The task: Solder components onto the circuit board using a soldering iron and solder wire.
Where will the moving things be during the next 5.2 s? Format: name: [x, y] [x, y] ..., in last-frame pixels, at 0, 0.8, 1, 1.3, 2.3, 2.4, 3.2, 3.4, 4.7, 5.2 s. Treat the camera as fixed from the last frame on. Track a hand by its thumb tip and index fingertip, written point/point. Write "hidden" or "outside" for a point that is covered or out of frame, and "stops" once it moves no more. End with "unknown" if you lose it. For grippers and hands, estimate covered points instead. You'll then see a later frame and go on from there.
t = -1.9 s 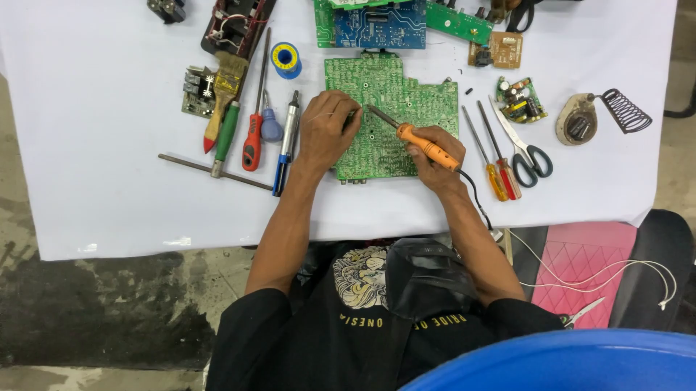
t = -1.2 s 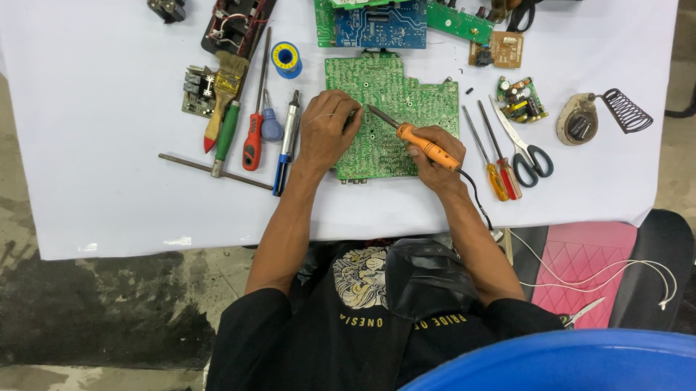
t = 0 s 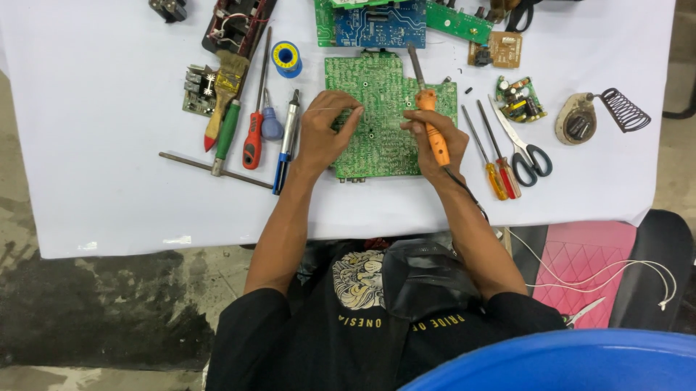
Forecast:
orange-handled soldering iron: [428, 111] [395, 103] [397, 98] [391, 104] [390, 102] [391, 102] [428, 121] [420, 127] [414, 137] [415, 137]
thin strand of solder wire: [331, 109] [359, 112] [362, 111] [363, 113] [355, 114] [356, 114] [323, 109] [324, 109] [329, 117] [330, 117]
right hand: [412, 123]/[411, 115] [376, 112]/[378, 105] [378, 109]/[380, 104] [377, 115]/[377, 110] [375, 115]/[380, 109] [375, 113]/[380, 108] [424, 134]/[429, 115] [416, 137]/[421, 124] [415, 146]/[414, 135] [416, 144]/[416, 134]

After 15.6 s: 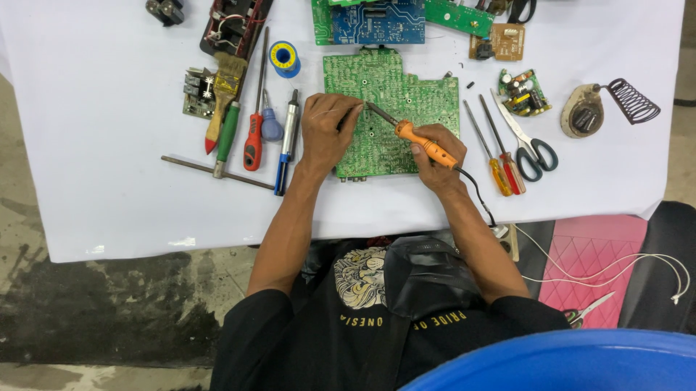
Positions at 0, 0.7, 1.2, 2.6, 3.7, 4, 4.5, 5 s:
orange-handled soldering iron: [413, 135] [413, 134] [436, 108] [428, 87] [425, 94] stops
thin strand of solder wire: [329, 110] [329, 109] [325, 89] [328, 77] [329, 79] stops
left hand: [361, 105]/[362, 103] [361, 106]/[362, 104] [356, 88]/[359, 84] [364, 70]/[368, 66] [369, 72]/[371, 68] stops
right hand: [414, 143]/[414, 132] [412, 143]/[413, 131] [434, 113]/[442, 103] [430, 88]/[430, 78] [426, 95]/[427, 84] stops

